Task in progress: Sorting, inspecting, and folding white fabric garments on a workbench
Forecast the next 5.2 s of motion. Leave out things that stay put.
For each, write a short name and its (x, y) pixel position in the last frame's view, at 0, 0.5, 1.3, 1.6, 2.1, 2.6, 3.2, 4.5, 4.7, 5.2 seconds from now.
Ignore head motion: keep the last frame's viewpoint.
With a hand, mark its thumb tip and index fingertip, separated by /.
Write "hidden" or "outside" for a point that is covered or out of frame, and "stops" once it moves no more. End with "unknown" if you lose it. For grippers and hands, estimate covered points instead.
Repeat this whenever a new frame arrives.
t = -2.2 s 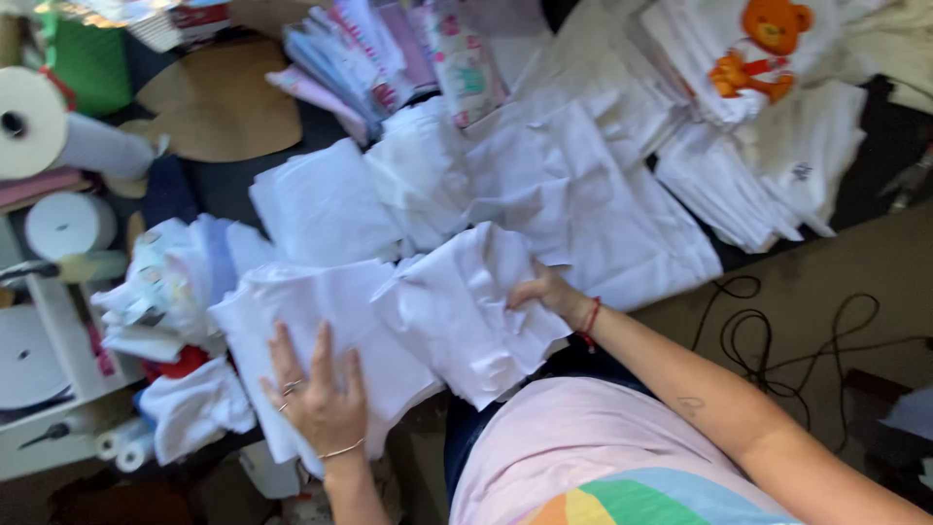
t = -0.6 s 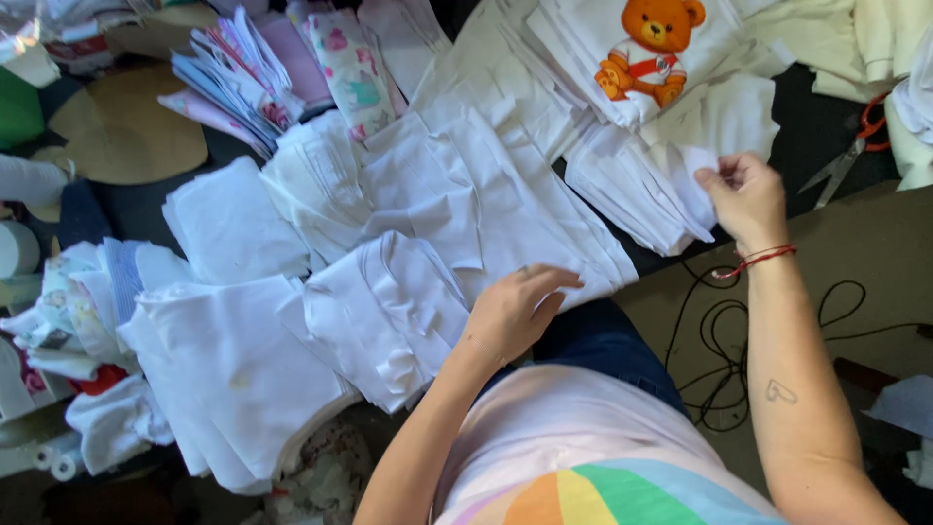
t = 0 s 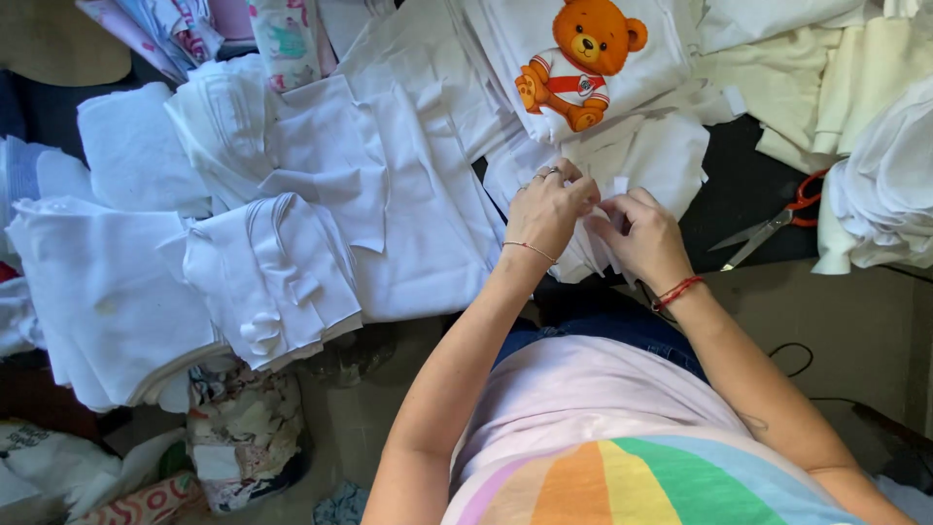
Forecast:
stack of white fabric pieces with blue lettering: (649, 168) (647, 174) (664, 174) (672, 161) (712, 174) (772, 192) (476, 245) (470, 235) stops
left hand: (591, 203)/(587, 200) (569, 212)/(534, 179) (537, 202)/(528, 189) (534, 211)/(500, 205) (545, 223)/(532, 200) (580, 260)/(602, 238) (441, 254)/(428, 222) (254, 269)/(244, 272) (328, 339)/(300, 309) (289, 317)/(279, 314)
right hand: (592, 221)/(599, 209) (619, 220)/(603, 220) (670, 180)/(688, 166) (710, 155)/(725, 158) unknown

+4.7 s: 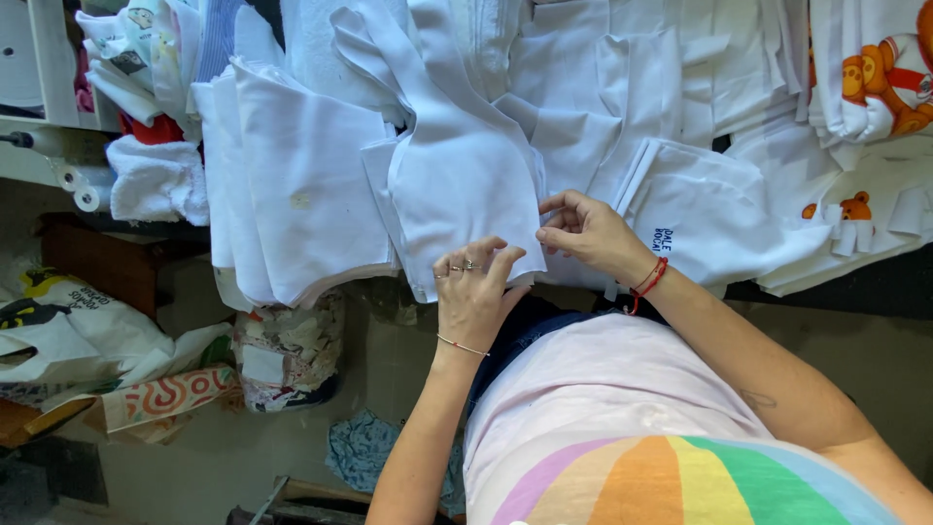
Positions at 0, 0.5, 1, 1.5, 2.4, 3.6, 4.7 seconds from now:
orange-handled scissors: hidden hidden hidden hidden hidden outside (663, 311)
plain white bib cutout: (464, 190) (456, 189) (459, 187) (460, 190) (467, 191) (511, 198) (478, 182)
left hand: (524, 290)/(522, 253) (514, 260)/(509, 254) (513, 262)/(488, 250) (518, 252)/(489, 249) (530, 259)/(527, 246) (646, 297)/(651, 298) (541, 249)/(531, 258)
right hand: (541, 237)/(537, 211) (525, 239)/(520, 221) (519, 260)/(522, 238) (521, 262)/(515, 248) (539, 262)/(539, 245) outside (669, 362)/(636, 336)

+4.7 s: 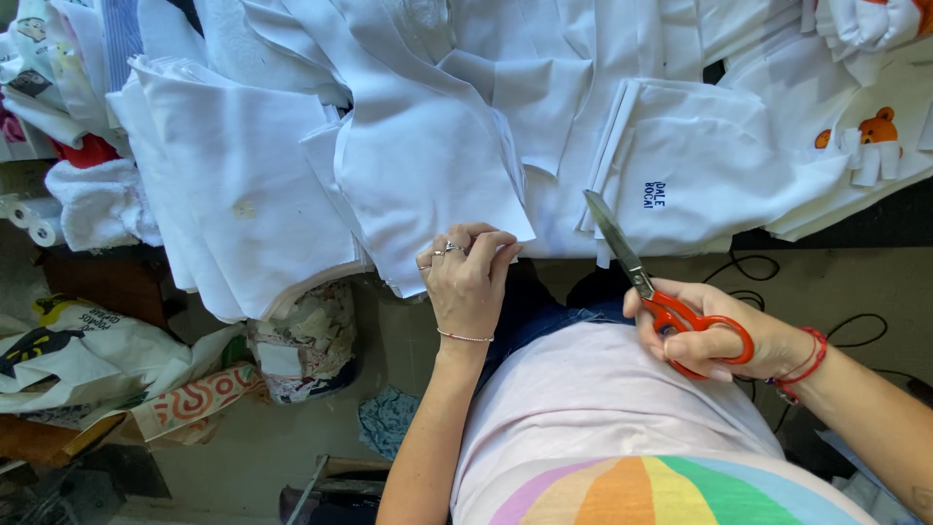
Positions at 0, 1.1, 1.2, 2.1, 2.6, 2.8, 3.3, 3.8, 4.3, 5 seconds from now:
orange-handled scissors: (653, 296) (579, 305) (569, 292) (557, 278) (548, 248) (544, 231) (545, 210) outside outside outside
left hand: (515, 236)/(505, 247) (516, 238)/(512, 246) (519, 236)/(515, 242) (509, 235)/(513, 249) (510, 243)/(507, 253) (507, 241)/(504, 251) (519, 246)/(510, 252) (535, 234)/(539, 237) (612, 199)/(625, 144) (505, 259)/(501, 246)
right hand: (666, 349)/(630, 319) (622, 317)/(551, 332) (610, 301)/(537, 315) (598, 294)/(536, 302) (603, 249)/(522, 262) (589, 232)/(522, 246) (564, 233)/(528, 226) (930, 260)/outside (926, 225)/outside (647, 189)/(645, 187)

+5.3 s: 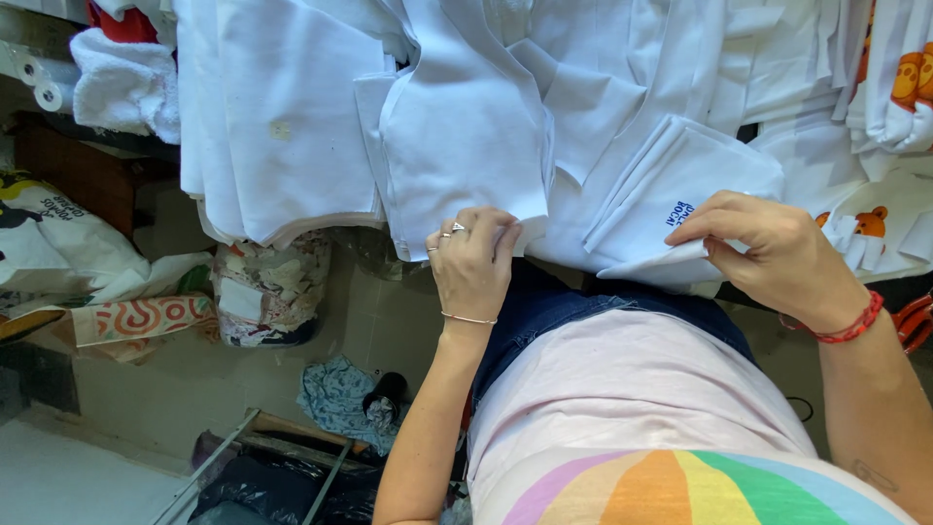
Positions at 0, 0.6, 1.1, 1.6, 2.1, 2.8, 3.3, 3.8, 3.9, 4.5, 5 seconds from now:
white bib piece with blue lettering: (685, 262) (478, 205) (438, 190) (523, 149) (695, 221) (735, 225) (844, 178) (662, 166) (664, 168) (665, 154) (648, 162)
plain white bib cutout: (464, 146) (444, 165) (437, 178) (539, 116) hidden hidden hidden hidden hidden hidden hidden
left hand: (517, 224)/(508, 226) (406, 188)/(423, 180) (436, 184)/(433, 164) (378, 186)/(388, 145) (608, 145)/(620, 120) (645, 208)/(677, 152) (641, 182)/(717, 226) (583, 253)/(616, 243) (627, 266)/(662, 236) (663, 241)/(665, 230) (650, 242)/(631, 235)
right hand: (703, 237)/(673, 244) (472, 198)/(463, 197) (414, 164)/(409, 124) (600, 137)/(617, 120) (858, 164)/(854, 168) (832, 203)/(845, 195) outside (715, 247)/(701, 253) (715, 249)/(700, 255) (701, 233)/(695, 236) (708, 189)/(703, 191)

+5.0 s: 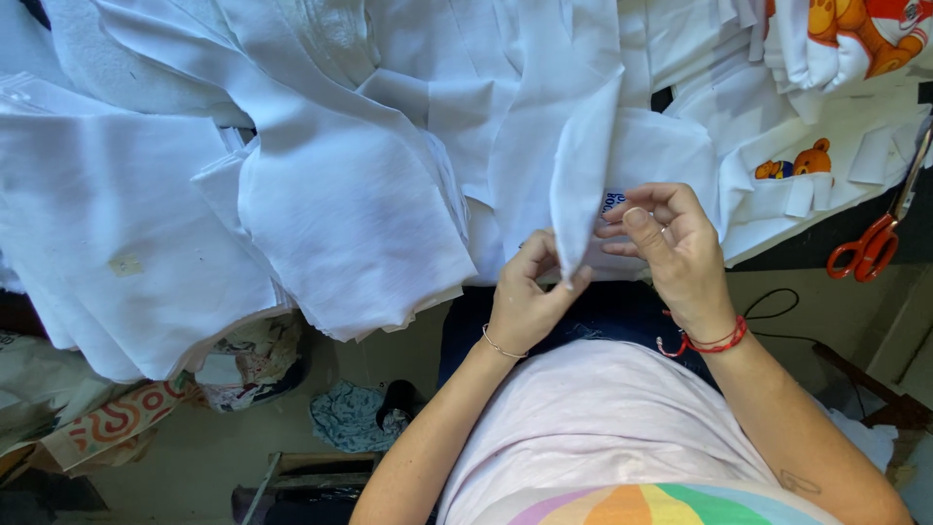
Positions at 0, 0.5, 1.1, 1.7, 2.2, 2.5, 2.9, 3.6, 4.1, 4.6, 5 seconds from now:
white bib piece with blue lettering: (561, 182) (574, 175) (591, 189) (594, 193) (576, 193) (495, 185) (341, 221) (322, 230) (302, 221) (353, 221) (316, 227)
left hand: (587, 268)/(565, 265) (588, 260)/(570, 254) (500, 235)/(501, 218) (512, 235)/(513, 215) (527, 244)/(529, 232) (464, 266)/(462, 242) (264, 334)/(271, 309) (291, 324)/(290, 293) (289, 300)/(278, 300) (348, 306)/(349, 313) (310, 338)/(307, 337)
right hand: (631, 208)/(628, 199) (646, 225)/(645, 229) (642, 244)/(647, 226) (642, 259)/(648, 234) (614, 256)/(621, 226) (495, 277)/(486, 244) (406, 363)/(376, 352) (329, 321)/(291, 317) (331, 343)/(321, 336) (396, 239)/(384, 233) (412, 271)/(397, 237)

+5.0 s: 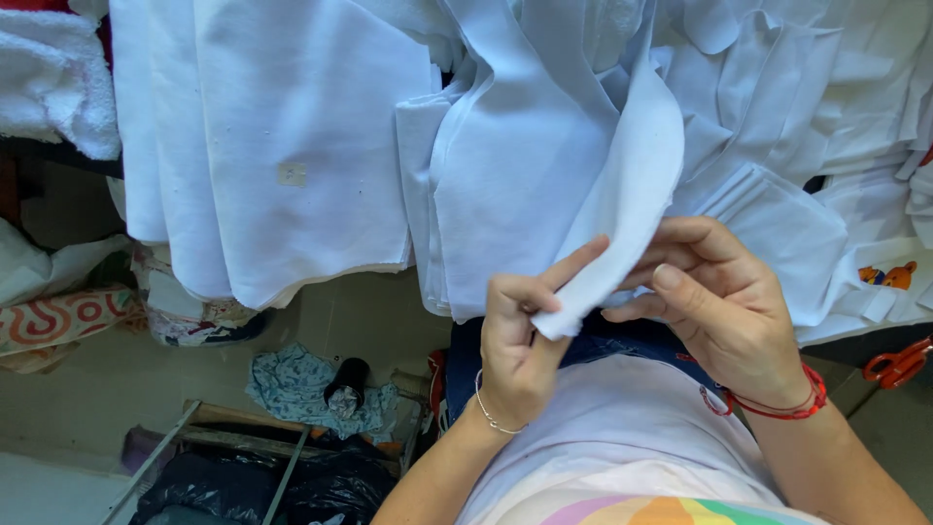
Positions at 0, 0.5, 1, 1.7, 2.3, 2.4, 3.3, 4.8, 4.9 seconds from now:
white bib piece with blue lettering: (620, 204) (560, 216) (597, 189) (614, 233) (620, 244) (633, 249) (550, 238) (739, 377) (750, 381)
left hand: (565, 314)/(549, 311) (494, 279)/(496, 237) (558, 298)/(568, 260) (599, 331)/(620, 333) (607, 372)/(617, 384) (583, 377)/(605, 397) (464, 302)/(449, 279) (688, 375)/(656, 285) (700, 377)/(660, 280)
right hand: (665, 276)/(646, 236) (597, 267)/(579, 223) (637, 235)/(600, 215) (651, 244)/(632, 226) (647, 222)/(650, 198) (659, 214)/(665, 188) (679, 205)/(754, 99) (801, 424)/(887, 254) (819, 426)/(920, 265)

